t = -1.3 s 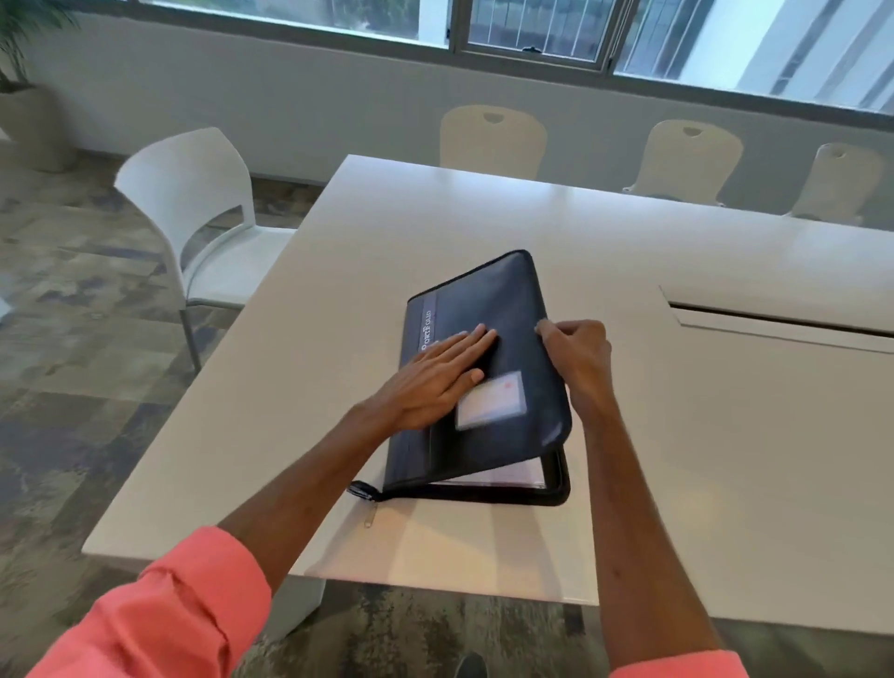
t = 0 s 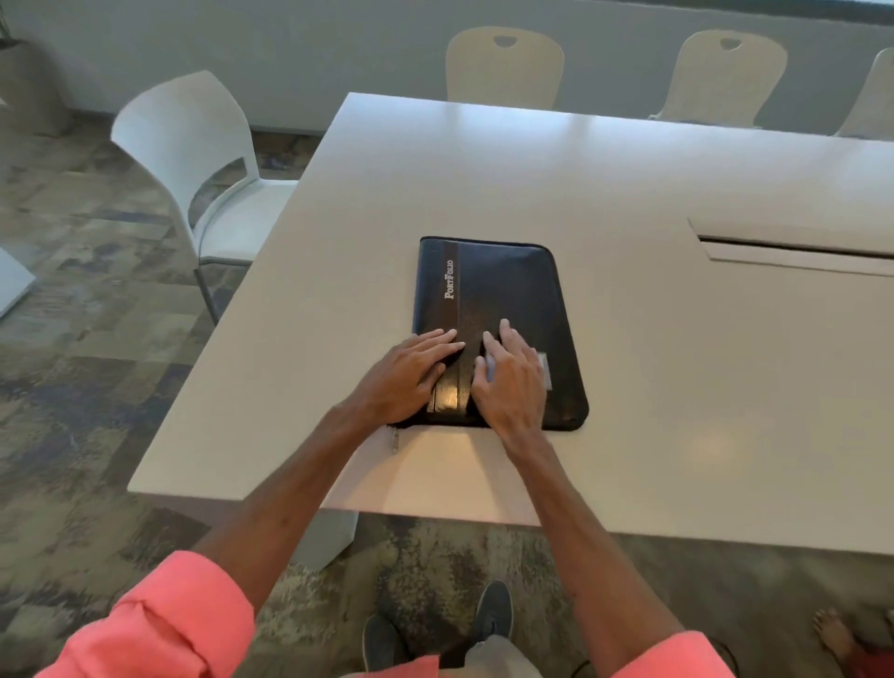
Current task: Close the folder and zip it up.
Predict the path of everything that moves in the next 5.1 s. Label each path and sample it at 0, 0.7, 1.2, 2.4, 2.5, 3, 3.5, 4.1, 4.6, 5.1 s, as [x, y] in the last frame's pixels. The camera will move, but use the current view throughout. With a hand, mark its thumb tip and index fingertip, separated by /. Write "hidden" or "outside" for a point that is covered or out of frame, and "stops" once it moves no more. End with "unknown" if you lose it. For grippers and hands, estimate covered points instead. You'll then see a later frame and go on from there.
left hand: [443, 364]/[460, 339] [379, 438]/[396, 416] [385, 424]/[389, 418] [380, 417]/[378, 417] [379, 405]/[386, 390] [554, 430]/[568, 365] [569, 424]/[568, 369] [551, 434]/[558, 382] [565, 371]/[560, 343] [561, 287]/[548, 258]
right hand: [483, 357]/[489, 333] [389, 444]/[408, 445] [407, 432]/[417, 445] [578, 432]/[583, 447] [576, 432]/[583, 446] [577, 426]/[586, 436] [585, 426]/[600, 436] [588, 375]/[601, 383] [577, 347]/[583, 349] [578, 344]/[590, 348]

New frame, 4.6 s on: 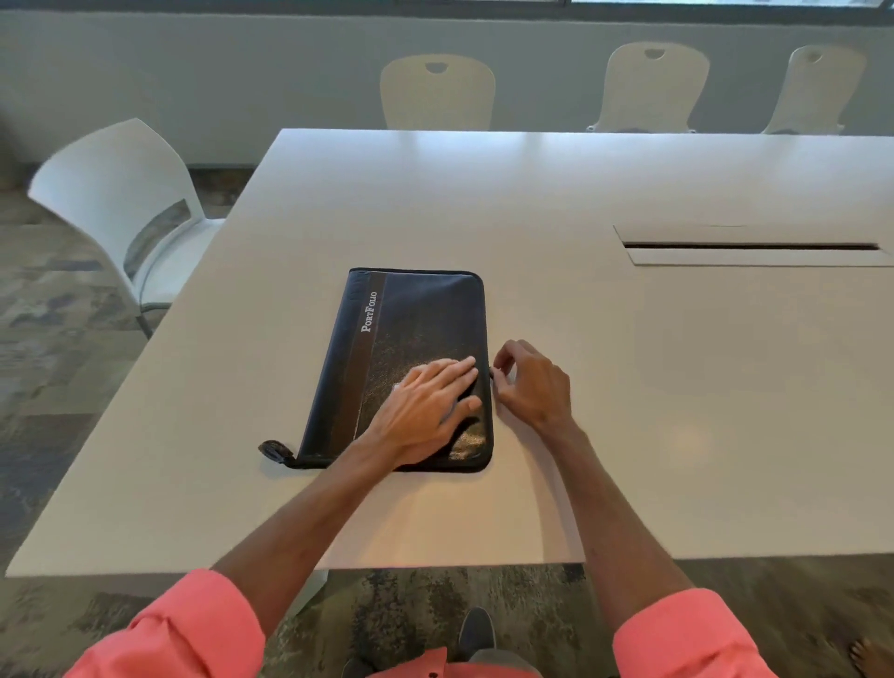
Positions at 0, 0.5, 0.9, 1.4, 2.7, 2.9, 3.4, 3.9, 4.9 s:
black zippered portfolio folder: [405, 363] [408, 364] [408, 363] [408, 367] [409, 377] [411, 379] [408, 383] [411, 379] [410, 376]
left hand: [475, 396]/[474, 367] [478, 309]/[466, 280] [467, 288]/[455, 264] [468, 292]/[455, 269] [471, 287]/[460, 267] [458, 288]/[444, 264] [395, 290]/[357, 269] [394, 292]/[354, 267] [391, 296]/[346, 268]
right hand: [494, 369]/[500, 369] [495, 366]/[507, 369] [494, 364]/[503, 364] [494, 346]/[503, 347] [493, 279]/[498, 283] [488, 279]/[492, 282] [476, 269]/[477, 269] [414, 260]/[416, 260] [354, 260]/[356, 262]

